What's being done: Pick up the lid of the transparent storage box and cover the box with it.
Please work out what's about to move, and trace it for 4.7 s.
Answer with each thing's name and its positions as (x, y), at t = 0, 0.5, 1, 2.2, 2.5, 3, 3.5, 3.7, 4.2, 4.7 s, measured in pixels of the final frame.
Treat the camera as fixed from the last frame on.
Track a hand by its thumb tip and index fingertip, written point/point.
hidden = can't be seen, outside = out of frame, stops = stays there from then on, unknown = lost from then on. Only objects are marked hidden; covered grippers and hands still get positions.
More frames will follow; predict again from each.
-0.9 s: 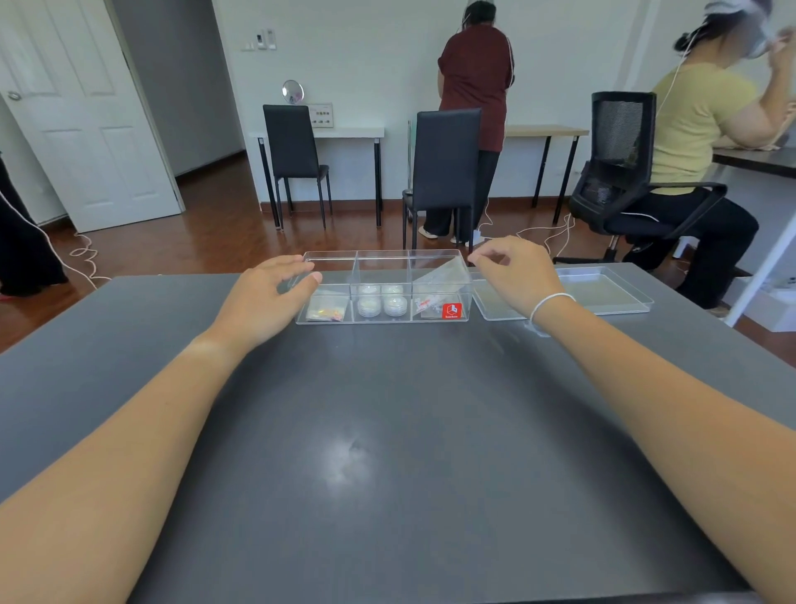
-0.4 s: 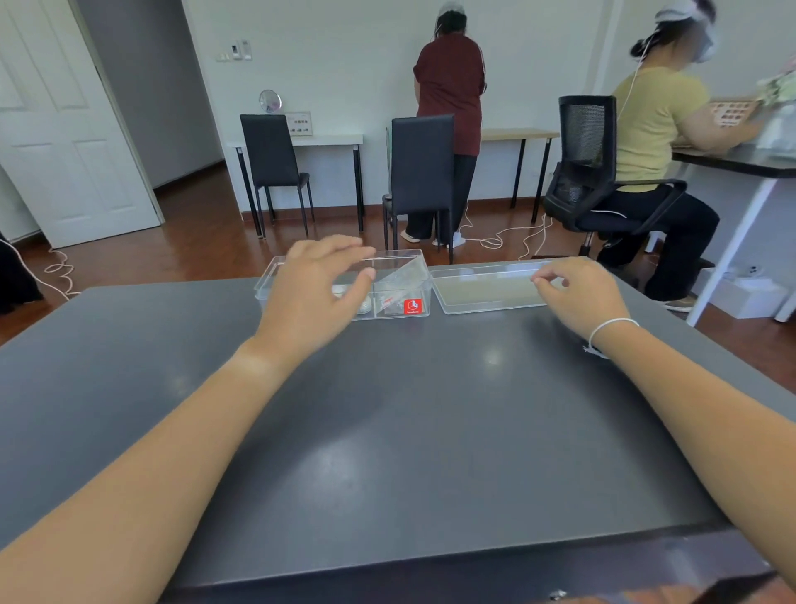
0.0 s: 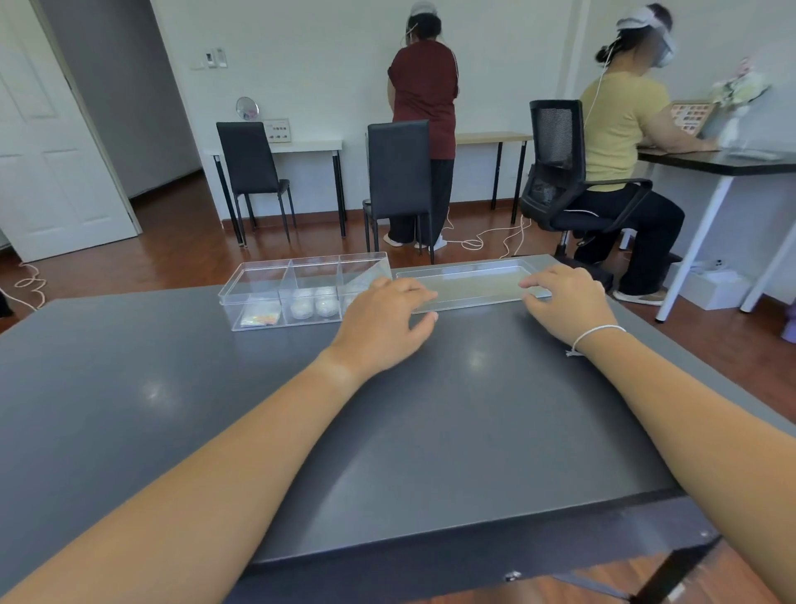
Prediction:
transparent plastic box lid: (470, 284) (470, 284) (481, 289) (471, 246) (429, 214) (331, 224) (315, 217) (305, 237) (303, 250) (300, 262)
left hand: (432, 311)/(434, 290) (434, 312)/(433, 296) (425, 314)/(436, 299) (372, 221)/(390, 207) (312, 182)/(331, 163) (216, 173)/(220, 148) (214, 234)/(213, 200) (223, 255)/(219, 230) (221, 266)/(220, 248) (241, 289)/(227, 255)
right hand: (531, 290)/(520, 285) (532, 294)/(524, 287) (562, 289)/(540, 297) (563, 222)/(565, 195) (535, 215)/(540, 170) (433, 227)/(429, 204) (409, 219)/(409, 197) (390, 237)/(395, 229) (382, 256)/(386, 232) (369, 279)/(384, 245)

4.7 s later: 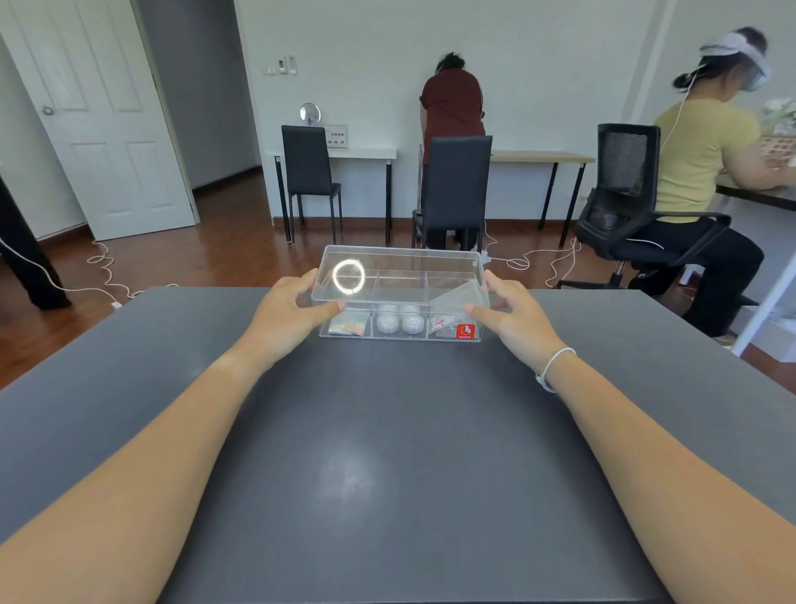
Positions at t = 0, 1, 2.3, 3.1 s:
transparent plastic box lid: (399, 276) (400, 285) (414, 288) (414, 286)
left hand: (340, 297)/(327, 262) (340, 296)/(335, 271) (345, 308)/(346, 281) (345, 307)/(338, 277)

